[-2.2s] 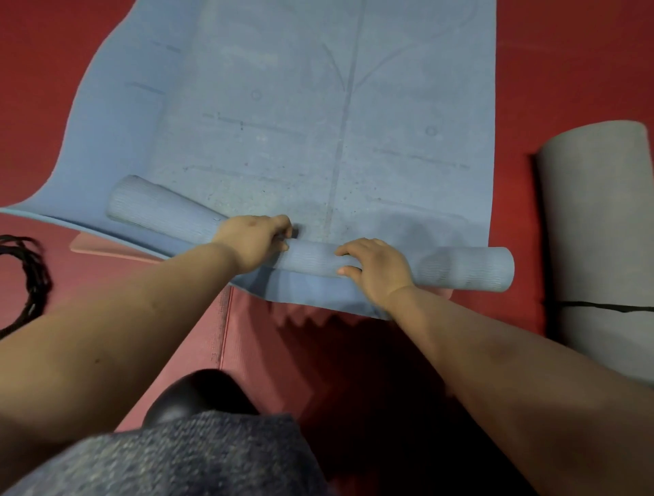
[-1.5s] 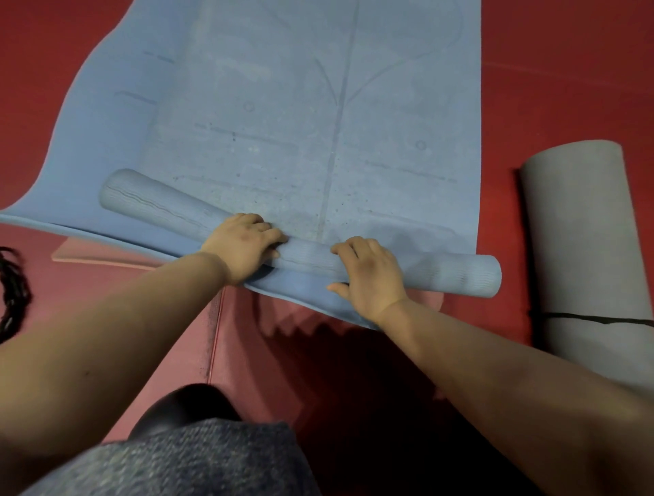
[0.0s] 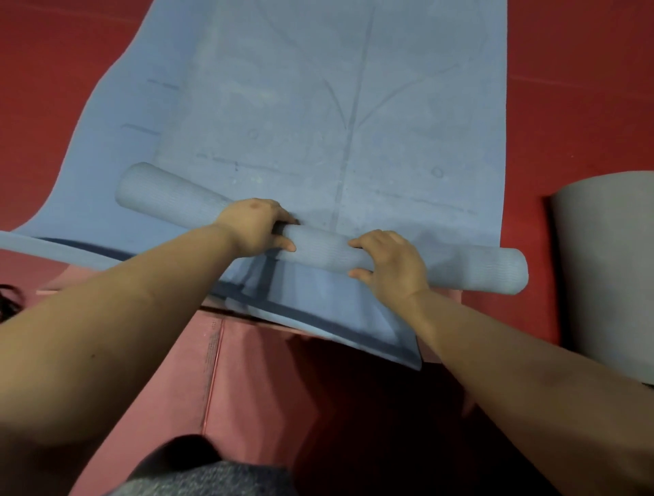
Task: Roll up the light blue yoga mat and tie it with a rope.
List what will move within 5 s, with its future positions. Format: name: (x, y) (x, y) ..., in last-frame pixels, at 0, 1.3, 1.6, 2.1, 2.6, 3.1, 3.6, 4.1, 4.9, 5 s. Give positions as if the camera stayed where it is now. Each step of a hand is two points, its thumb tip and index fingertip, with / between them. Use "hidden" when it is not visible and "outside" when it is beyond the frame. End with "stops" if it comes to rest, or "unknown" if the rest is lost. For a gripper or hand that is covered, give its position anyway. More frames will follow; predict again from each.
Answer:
light blue yoga mat: (322, 248) (341, 216) (402, 247) (387, 369) (383, 361) (391, 340) (392, 315) (395, 294) (402, 250) (406, 240)
left hand: (297, 241)/(297, 214) (306, 213)/(308, 185) (364, 249)/(367, 207) (360, 383)/(358, 347) (355, 386)/(365, 334) (379, 344)/(366, 319) (374, 324)/(366, 295) (384, 301)/(371, 276) (395, 245)/(400, 211) (389, 250)/(394, 220)
right hand: (351, 273)/(354, 242) (363, 229)/(368, 204) (433, 267)/(438, 236) (420, 380)/(416, 351) (398, 377)/(402, 352) (400, 363)/(409, 334) (402, 338)/(414, 310) (405, 315)/(413, 283) (415, 267)/(417, 236) (419, 242)/(420, 211)

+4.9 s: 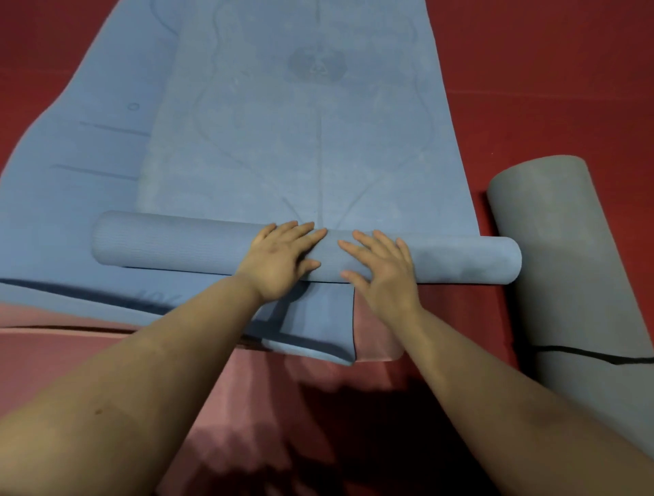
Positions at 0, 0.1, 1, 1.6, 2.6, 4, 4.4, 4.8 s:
light blue yoga mat: (327, 255) (330, 244) (327, 203) (331, 215) (325, 337) (329, 261) (334, 236) (331, 211)
left hand: (318, 250)/(321, 217) (315, 256)/(318, 227) (319, 212)/(316, 174) (322, 229)/(322, 183) (309, 332)/(312, 313) (313, 265)/(318, 237) (321, 228)/(330, 202) (316, 221)/(323, 195)
right hand: (339, 270)/(340, 240) (342, 245)/(340, 215) (348, 214)/(344, 177) (347, 225)/(351, 187) (350, 348)/(345, 322) (339, 281)/(346, 251) (339, 258)/(347, 226) (340, 226)/(350, 199)

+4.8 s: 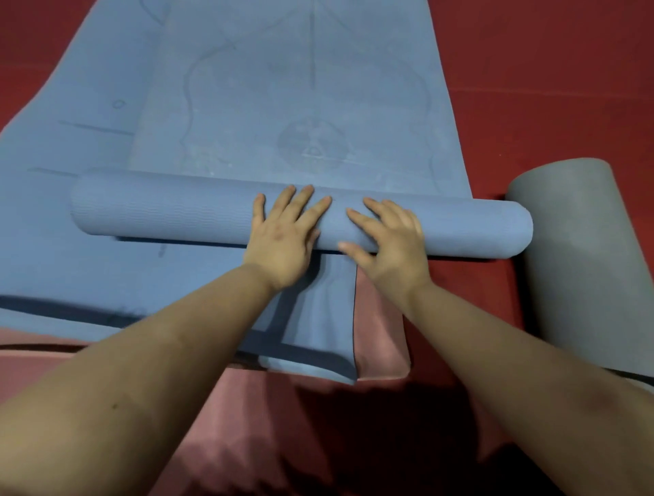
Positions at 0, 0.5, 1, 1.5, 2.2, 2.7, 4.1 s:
light blue yoga mat: (330, 219) (332, 192) (333, 188) (343, 293) (332, 376) (331, 341) (338, 269)
left hand: (314, 229)/(322, 201) (322, 198)/(319, 156) (325, 199)/(319, 152) (335, 321)/(318, 262) (329, 397)/(312, 332) (323, 366)/(313, 321) (333, 267)/(320, 224)
right hand: (340, 236)/(351, 206) (340, 217)/(351, 170) (344, 204)/(350, 159) (358, 322)/(366, 270) (345, 401)/(357, 349) (339, 333)/(346, 293) (336, 290)/(353, 237)

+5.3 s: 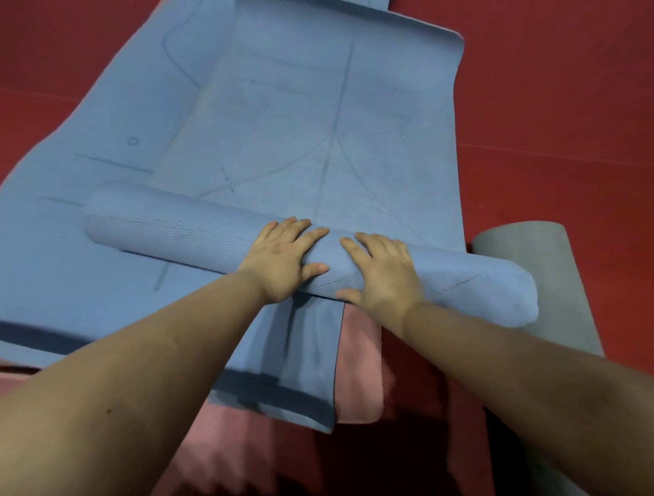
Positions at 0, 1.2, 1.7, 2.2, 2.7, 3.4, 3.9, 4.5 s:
light blue yoga mat: (332, 261) (332, 266) (316, 377) (312, 355) (316, 322) (324, 280) (329, 255) (337, 224)
left hand: (329, 261)/(325, 221) (328, 291)/(314, 240) (304, 426)/(293, 349) (316, 378)/(304, 305) (315, 333)/(312, 283) (321, 264)/(316, 237) (328, 240)/(326, 208) (341, 238)/(328, 187)
right hand: (336, 293)/(344, 235) (337, 283)/(346, 228) (324, 406)/(327, 332) (317, 362)/(328, 320) (325, 342)/(334, 300) (329, 289)/(342, 244) (330, 260)/(347, 220) (340, 237)/(356, 194)

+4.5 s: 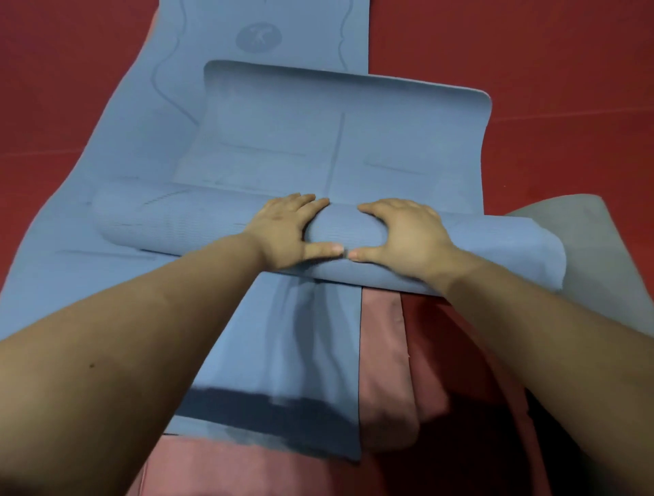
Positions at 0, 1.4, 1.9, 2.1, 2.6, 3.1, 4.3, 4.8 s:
light blue yoga mat: (339, 235) (338, 359) (332, 329) (332, 310) (336, 267) (337, 237) (339, 226) (337, 246)
left hand: (344, 251)/(326, 196) (341, 392)/(325, 295) (329, 332)/(326, 278) (328, 317)/(322, 271) (329, 270)/(324, 236) (337, 233)/(324, 195) (334, 262)/(326, 192) (321, 281)/(332, 196)
right hand: (344, 250)/(356, 199) (356, 376)/(360, 322) (349, 353)/(342, 300) (344, 294)/(337, 251) (344, 252)/(344, 212) (351, 220)/(355, 187) (352, 255)/(351, 187) (354, 276)/(357, 201)

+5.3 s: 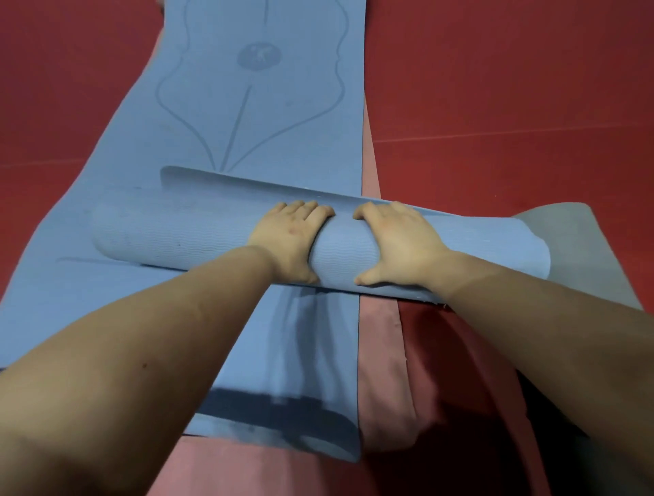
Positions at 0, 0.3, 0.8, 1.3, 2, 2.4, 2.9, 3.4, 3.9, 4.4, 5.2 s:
light blue yoga mat: (339, 248) (333, 310) (335, 370) (330, 330) (329, 278) (327, 255) (335, 231) (333, 241) (332, 349) (327, 295) (322, 265)
left hand: (325, 280)/(331, 213) (327, 349)/(326, 268) (328, 403)/(323, 337) (330, 356)/(321, 304) (337, 282)/(322, 232) (325, 284)/(316, 253) (330, 257)/(328, 183) (329, 275)/(322, 207) (336, 387)/(322, 323) (328, 294)/(315, 265) (321, 254)/(315, 224)
right hand: (356, 277)/(356, 215) (362, 344)/(350, 269) (367, 405)/(352, 316) (342, 324)/(342, 273) (342, 298)/(343, 254) (345, 238)/(341, 204) (350, 252)/(354, 187) (355, 274)/(354, 204) (364, 380)/(350, 292) (342, 287)/(336, 240) (341, 309)/(345, 220)

